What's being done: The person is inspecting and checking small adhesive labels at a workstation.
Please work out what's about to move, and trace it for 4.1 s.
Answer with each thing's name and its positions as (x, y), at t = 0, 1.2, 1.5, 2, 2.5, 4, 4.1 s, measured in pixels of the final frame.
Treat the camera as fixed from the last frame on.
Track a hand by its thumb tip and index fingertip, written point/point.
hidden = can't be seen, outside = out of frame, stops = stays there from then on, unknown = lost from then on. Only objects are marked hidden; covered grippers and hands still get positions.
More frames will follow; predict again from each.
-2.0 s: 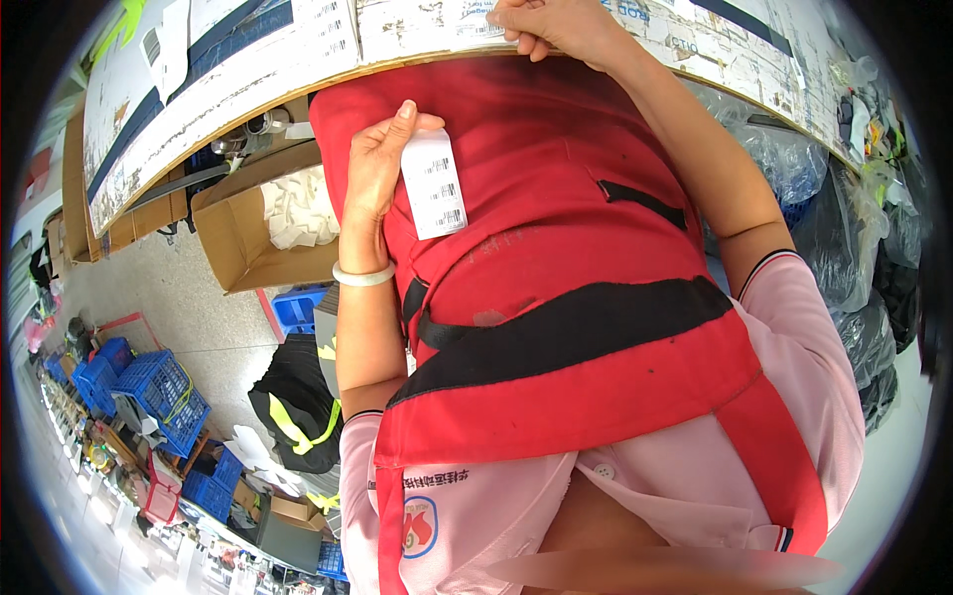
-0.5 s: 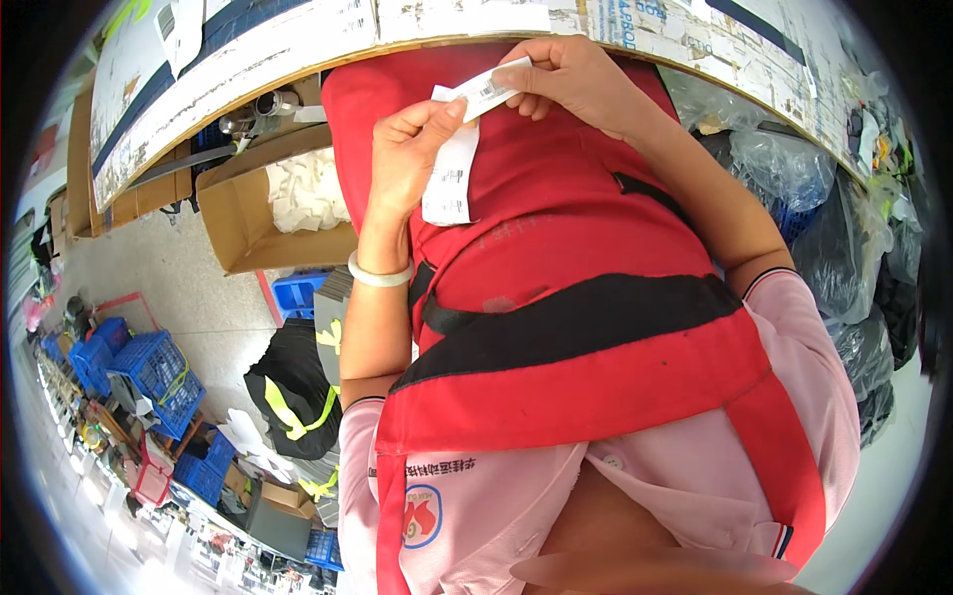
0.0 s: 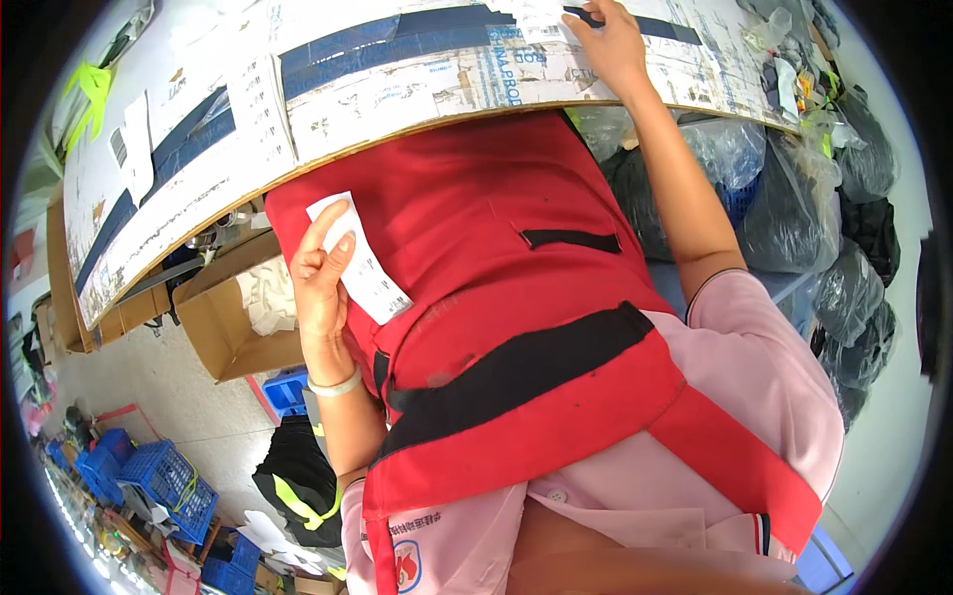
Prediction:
white label backing strip: (362, 262) (374, 244) (374, 233) (372, 236) (372, 236) (355, 213) (353, 212)
small white barcode label: hidden (388, 143) (396, 99) (392, 104) (389, 104) hidden hidden
left hand: (344, 236)/(343, 206) (340, 198)/(379, 207) (353, 195)/(374, 200) (354, 199)/(371, 200) (356, 200)/(371, 200) (367, 217)/(368, 201) (367, 220)/(370, 205)
right hand: (562, 21)/(568, 16) (408, 138)/(405, 141) (419, 91)/(422, 99) (414, 96)/(420, 104) (414, 95)/(418, 104) (400, 218)/(403, 221) (396, 215)/(399, 218)

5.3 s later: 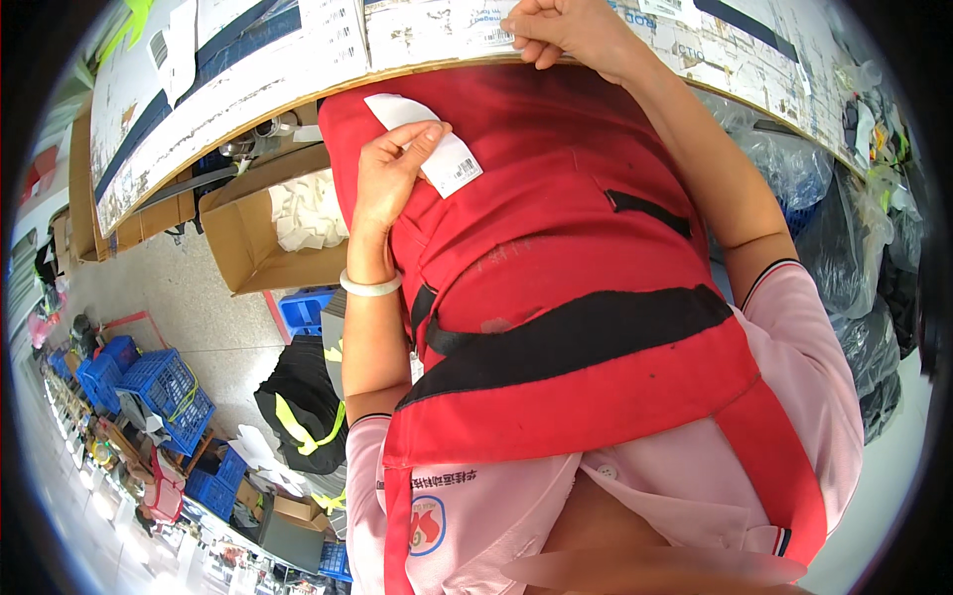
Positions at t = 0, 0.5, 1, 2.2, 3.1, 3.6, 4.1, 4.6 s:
white label backing strip: (429, 146) (429, 146) (429, 146) (439, 162) (439, 149) (463, 151) (424, 124) (406, 124)
small white barcode label: (488, 28) (484, 29) (484, 26) (469, 113) (551, 44) hidden hidden hidden
small white barcode label: hidden hidden hidden hidden hidden hidden (451, 149) (493, 35)
right hand: (514, 21)/(518, 33) (514, 23)/(516, 35) (516, 29)/(518, 38) (496, 93)/(497, 98) (571, 47)/(566, 45) (517, 149)/(518, 145) (480, 127)/(480, 128) (518, 29)/(519, 34)

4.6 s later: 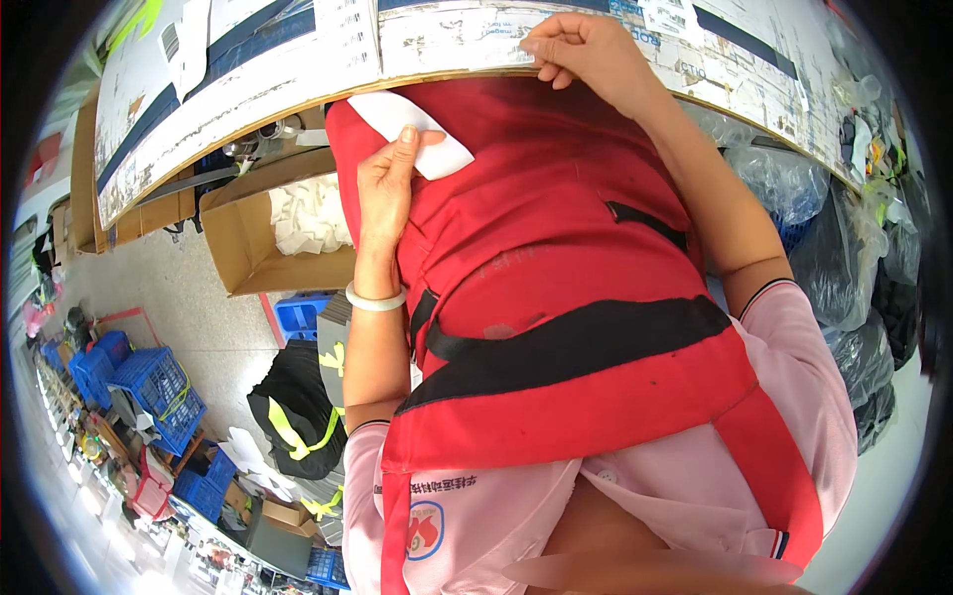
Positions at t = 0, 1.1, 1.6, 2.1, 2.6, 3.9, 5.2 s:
white label backing strip: (414, 131) (419, 134) (421, 133) hidden hidden (403, 176) hidden
white label backing strip: (348, 39) (348, 39) (348, 39) (348, 39) (348, 39) (348, 39) (323, 33)
small white barcode label: (503, 48) (497, 46) (497, 44) (493, 45) (497, 41) (590, 38) hidden
right hand: (529, 43)/(528, 48) (524, 40)/(527, 51) (523, 39)/(528, 51) (519, 40)/(522, 50) (525, 38)/(525, 49) (610, 38)/(600, 30) (368, 74)/(364, 68)

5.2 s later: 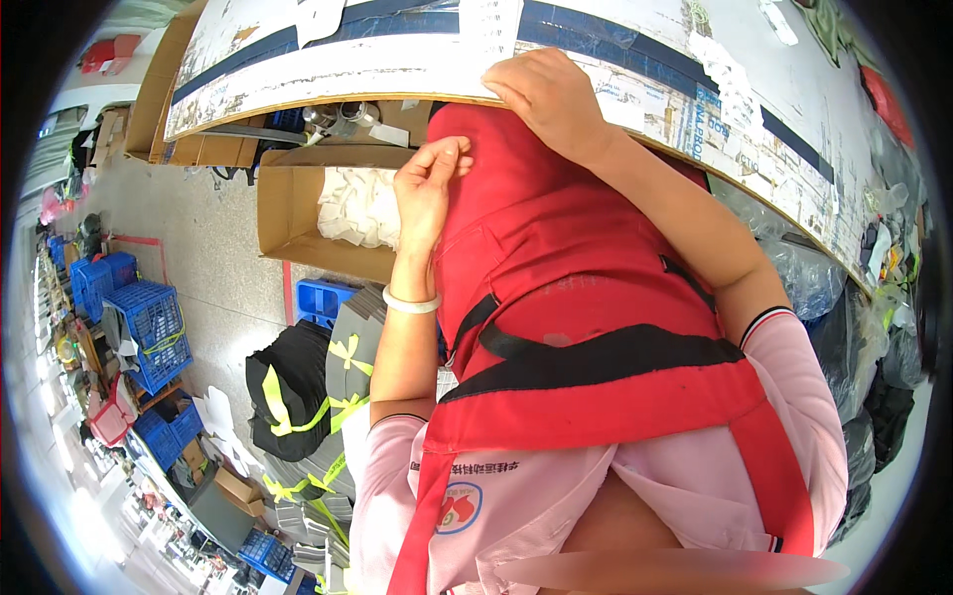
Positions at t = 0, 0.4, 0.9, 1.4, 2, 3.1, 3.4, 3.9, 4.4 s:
white label backing strip: (488, 42) (488, 129) (522, 210) (540, 207) (561, 207) (533, 200) (531, 200) (526, 200) (535, 197)
small white barcode label: hidden hidden (528, 155) (545, 165) (576, 137) (601, 104) (599, 102) (645, 99) (726, 111)
left hand: (454, 147)/(463, 143) (480, 144)/(494, 137) (531, 160)/(537, 158) (550, 166)/(556, 157) (560, 156)/(564, 154) (527, 155)/(534, 156) (525, 155)/(532, 155) (516, 156)/(521, 155) (524, 153)/(529, 151)
right hand: (499, 90)/(497, 84) (531, 170)/(532, 157) (564, 151)/(554, 159) (562, 175)/(548, 182) (605, 134)/(595, 134) (624, 104)/(623, 114) (623, 103)/(623, 116) (679, 100)/(674, 104) (732, 115)/(754, 128)

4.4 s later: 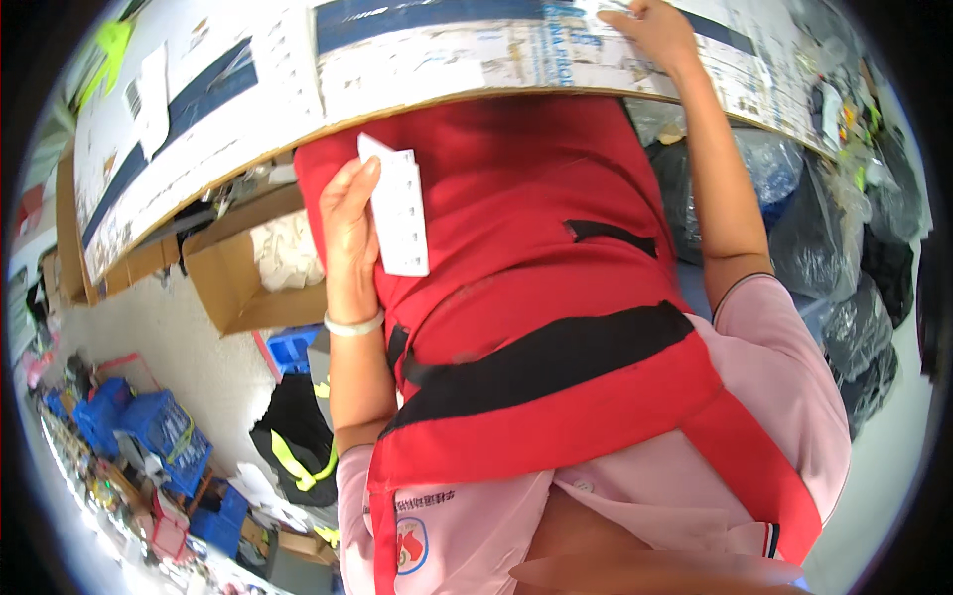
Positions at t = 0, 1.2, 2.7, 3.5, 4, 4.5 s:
small white barcode label: hidden hidden (429, 71) (426, 73) (601, 7) hidden
left hand: (374, 165)/(380, 159) (381, 167)/(388, 160) (376, 152)/(390, 157) (376, 152)/(389, 157) (367, 153)/(386, 146) (349, 157)/(369, 152)
right hand: (607, 17)/(640, 22) (463, 103)/(459, 104) (455, 62)/(466, 72) (453, 63)/(462, 71) (612, 13)/(622, 18) (491, 101)/(491, 107)

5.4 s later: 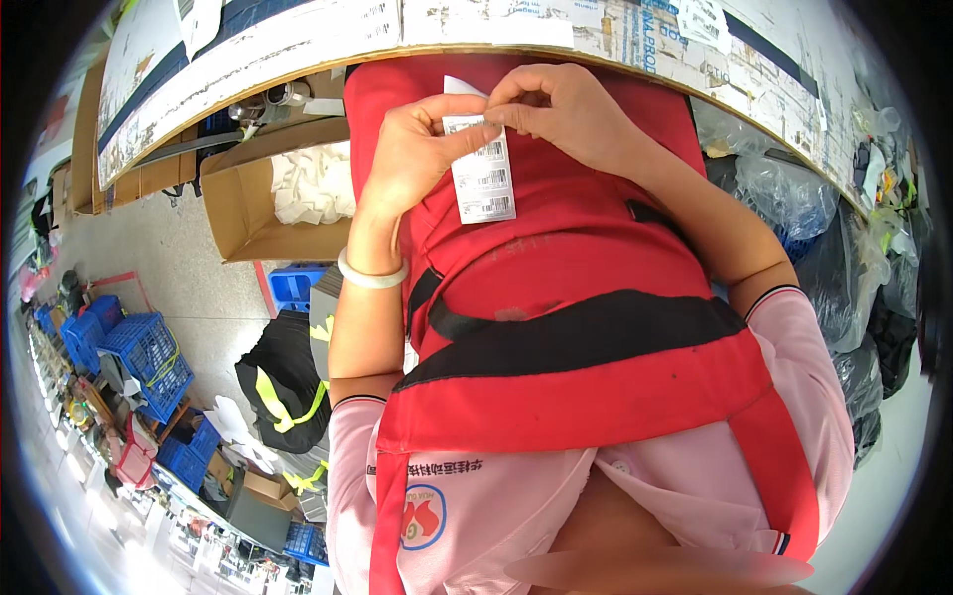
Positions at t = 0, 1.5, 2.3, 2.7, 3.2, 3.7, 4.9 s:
white label backing strip: (479, 156) (461, 150) (470, 143) (460, 150) (479, 132) (497, 139) (485, 147)
small white barcode label: (471, 123) (521, 22) (537, 19) (687, 26) hidden hidden hidden
small white barcode label: hidden hidden hidden hidden hidden (479, 116) (521, 22)
left hand: (492, 132)/(492, 111) (456, 102)/(471, 105) (456, 98)/(473, 96) (446, 112)/(456, 92) (462, 100)/(471, 86) (482, 124)/(487, 119) (460, 100)/(485, 112)
right hand: (499, 114)/(499, 113) (548, 19)/(550, 29) (567, 14)/(563, 21) (704, 34)/(717, 37) (501, 146)/(507, 151) (511, 98)/(507, 95) (549, 18)/(550, 29)

